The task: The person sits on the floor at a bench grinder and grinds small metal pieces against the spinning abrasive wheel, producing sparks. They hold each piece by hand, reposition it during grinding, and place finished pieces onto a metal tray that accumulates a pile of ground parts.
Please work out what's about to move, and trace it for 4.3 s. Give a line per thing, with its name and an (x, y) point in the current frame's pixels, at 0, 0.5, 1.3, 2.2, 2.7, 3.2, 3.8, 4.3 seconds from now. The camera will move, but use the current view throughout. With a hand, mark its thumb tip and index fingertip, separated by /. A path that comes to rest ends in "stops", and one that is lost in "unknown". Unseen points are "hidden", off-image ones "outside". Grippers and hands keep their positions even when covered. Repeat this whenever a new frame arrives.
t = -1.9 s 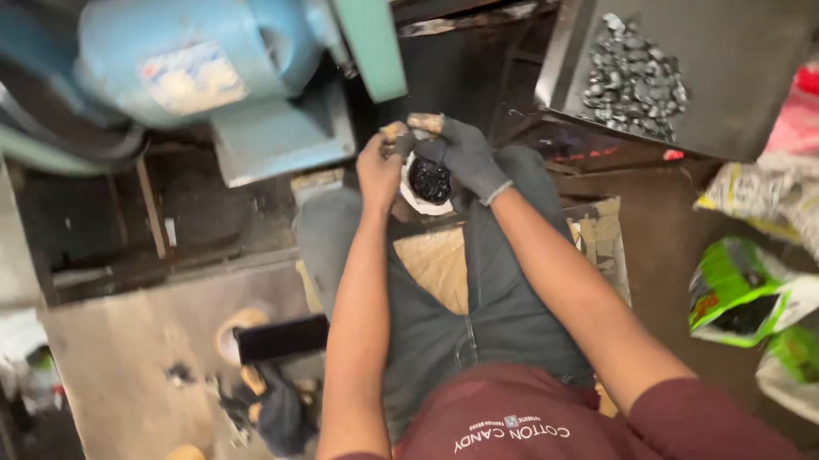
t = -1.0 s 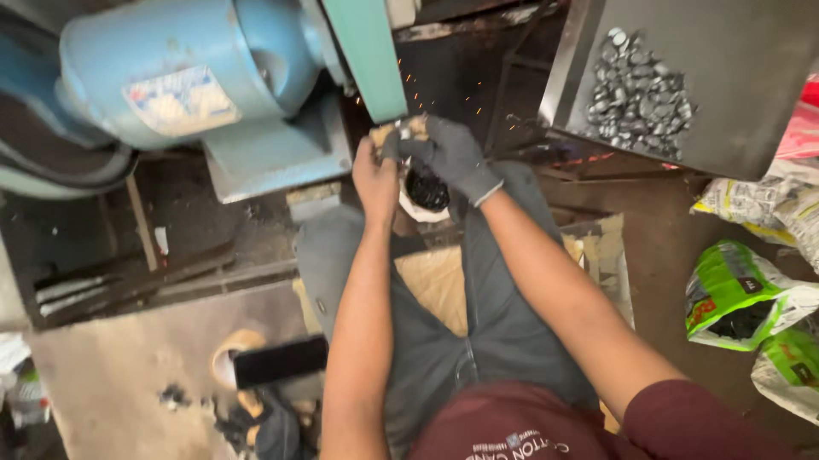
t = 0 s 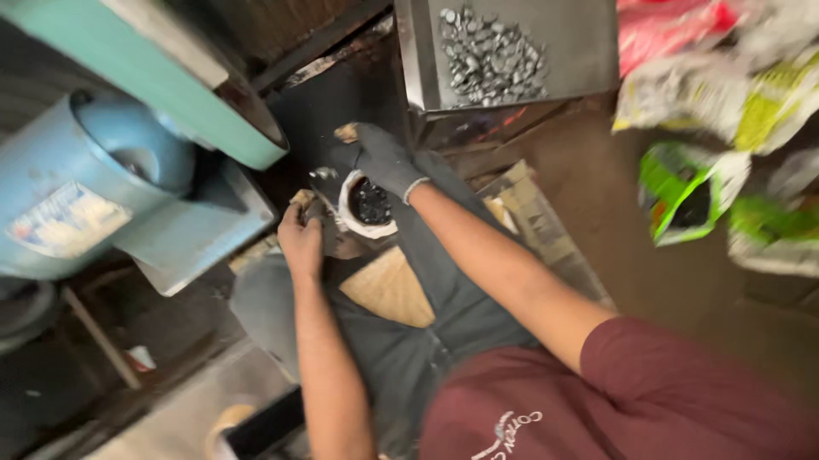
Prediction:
left hand: (311, 212)/(306, 192) outside/(376, 425) outside outside/(433, 447) (390, 383)/(364, 332) (415, 220)/(403, 197) (365, 227)/(354, 203) (325, 221)/(311, 209)
right hand: (340, 148)/(336, 133) (361, 197)/(364, 182) (371, 208)/(367, 190) (360, 198)/(361, 186) (395, 142)/(386, 130) (446, 68)/(442, 56) (378, 242)/(366, 240) (341, 228)/(344, 221)

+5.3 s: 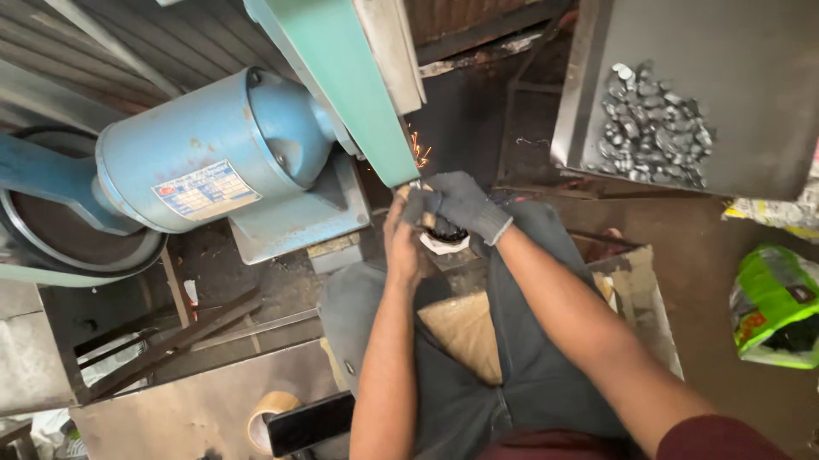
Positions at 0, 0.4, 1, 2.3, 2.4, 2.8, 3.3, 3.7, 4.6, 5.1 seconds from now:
left hand: (413, 211)/(413, 187) (409, 223)/(407, 210) (396, 200)/(412, 178) (401, 209)/(396, 196) (403, 212)/(404, 198) (396, 202)/(411, 181) (410, 230)/(406, 212) (465, 268)/(464, 239) (431, 238)/(427, 205) (422, 240)/(411, 210)
right hand: (421, 201)/(422, 196) (438, 201)/(430, 190) (430, 163)/(422, 162) (422, 205)/(419, 183) (429, 206)/(430, 182) (432, 158)/(426, 156) (549, 135)/(553, 128) (595, 127)/(604, 126) (466, 240)/(464, 212) (445, 256)/(442, 244)

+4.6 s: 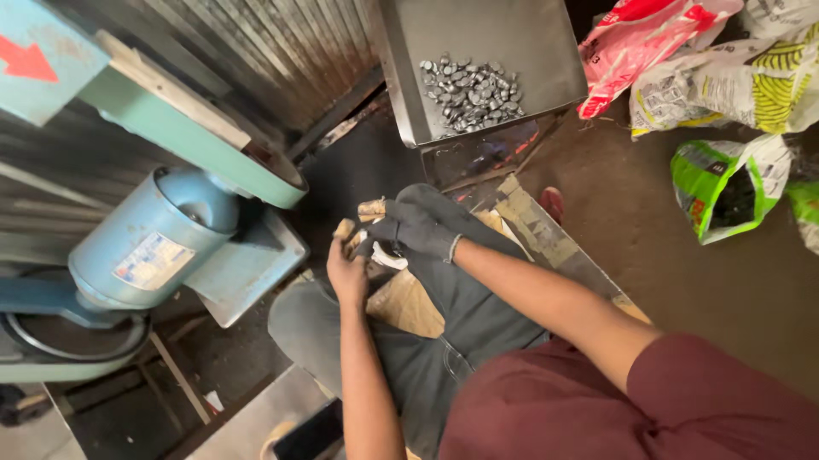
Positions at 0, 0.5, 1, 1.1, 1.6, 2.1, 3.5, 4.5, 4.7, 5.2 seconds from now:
small metal piece: (362, 235) (349, 232) (333, 211) (328, 209) (329, 214) (351, 217) (343, 221) (330, 215) (325, 212) (332, 206)
left hand: (364, 251)/(350, 228) (349, 252)/(332, 233) (331, 238)/(335, 220) (325, 238)/(330, 218) (331, 232)/(333, 218) (345, 240)/(346, 237) (345, 246)/(334, 233) (330, 234)/(328, 232) (332, 237)/(327, 232) (330, 229)/(336, 216)
right hand: (376, 236)/(370, 217) (358, 251)/(358, 246) (327, 219)/(336, 226) (332, 223)/(339, 225) (334, 222)/(340, 224) (355, 228)/(345, 217) (344, 228)/(348, 217) (330, 220)/(336, 216) (331, 219)/(332, 209) (340, 199)/(339, 195)

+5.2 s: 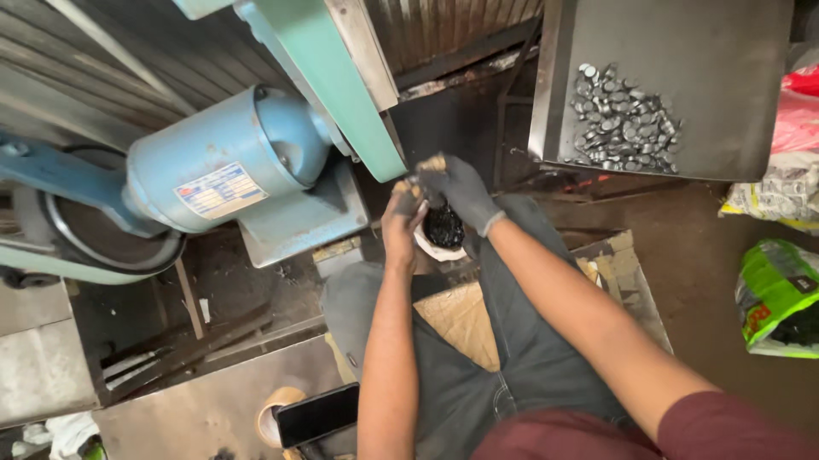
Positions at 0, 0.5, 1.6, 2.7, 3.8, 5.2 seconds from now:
small metal piece: hidden hidden hidden (416, 210) (413, 187) (424, 205)
left hand: (402, 202)/(409, 189) (400, 217)/(398, 201) (457, 267)/(457, 239) (413, 230)/(402, 206) (410, 206)/(415, 192) (412, 222)/(404, 205)
right hand: (427, 176)/(425, 171) (445, 165)/(446, 154) (589, 112)/(592, 98) (429, 243)/(429, 240) (414, 195)/(415, 201) (431, 219)/(426, 199)

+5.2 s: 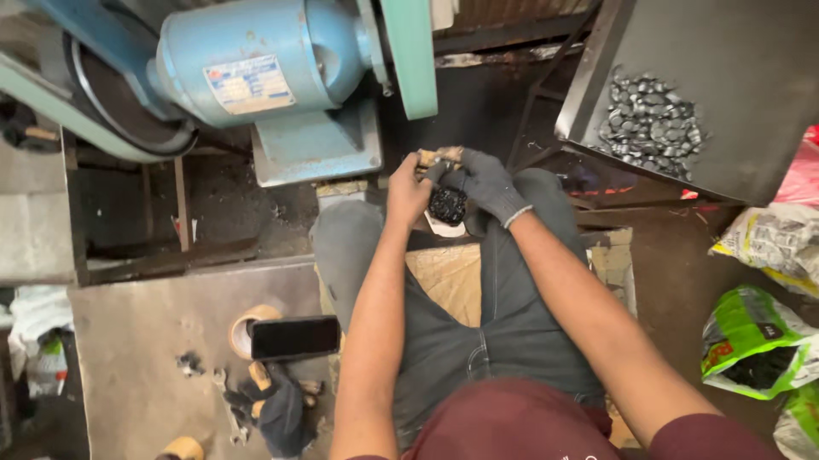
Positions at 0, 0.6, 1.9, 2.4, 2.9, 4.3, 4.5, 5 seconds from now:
small metal piece: (442, 162) (424, 144) hidden hidden hidden hidden hidden hidden
small metal piece: hidden hidden hidden hidden (444, 179) (435, 153) (435, 142) (447, 164)
left hand: (424, 178)/(421, 160) (414, 158)/(413, 151) (421, 181)/(425, 163) (475, 192)/(475, 173) (435, 179)/(430, 163) (424, 172)/(425, 159) (420, 162)/(427, 144) (423, 175)/(426, 175)
right hand: (445, 176)/(445, 156) (427, 150)/(431, 152) (540, 116)/(547, 113) (592, 114)/(603, 98) (453, 194)/(459, 183) (435, 165)/(435, 171) (429, 149)/(431, 160) (451, 172)/(446, 155)

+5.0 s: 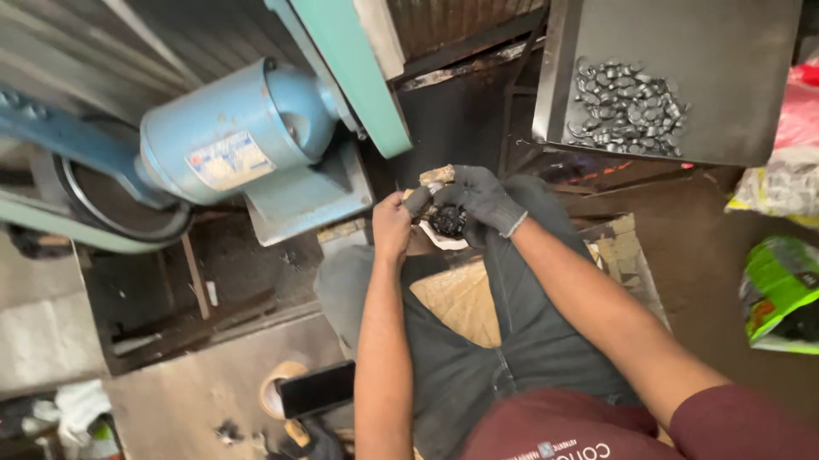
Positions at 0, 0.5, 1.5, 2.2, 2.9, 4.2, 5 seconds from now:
small metal piece: (434, 188) (417, 158) (408, 169) (421, 157) hidden hidden hidden
left hand: (413, 203)/(417, 202) (394, 189)/(413, 172) (400, 192)/(394, 185) (402, 186)/(415, 169) (449, 224)/(447, 199) (448, 208)/(462, 200) (438, 237)/(427, 211)
right hand: (438, 196)/(430, 180) (427, 151)/(421, 151) (412, 181)/(419, 180) (428, 148)/(424, 150) (568, 127)/(581, 115) (473, 229)/(469, 231) (459, 243)/(454, 221)

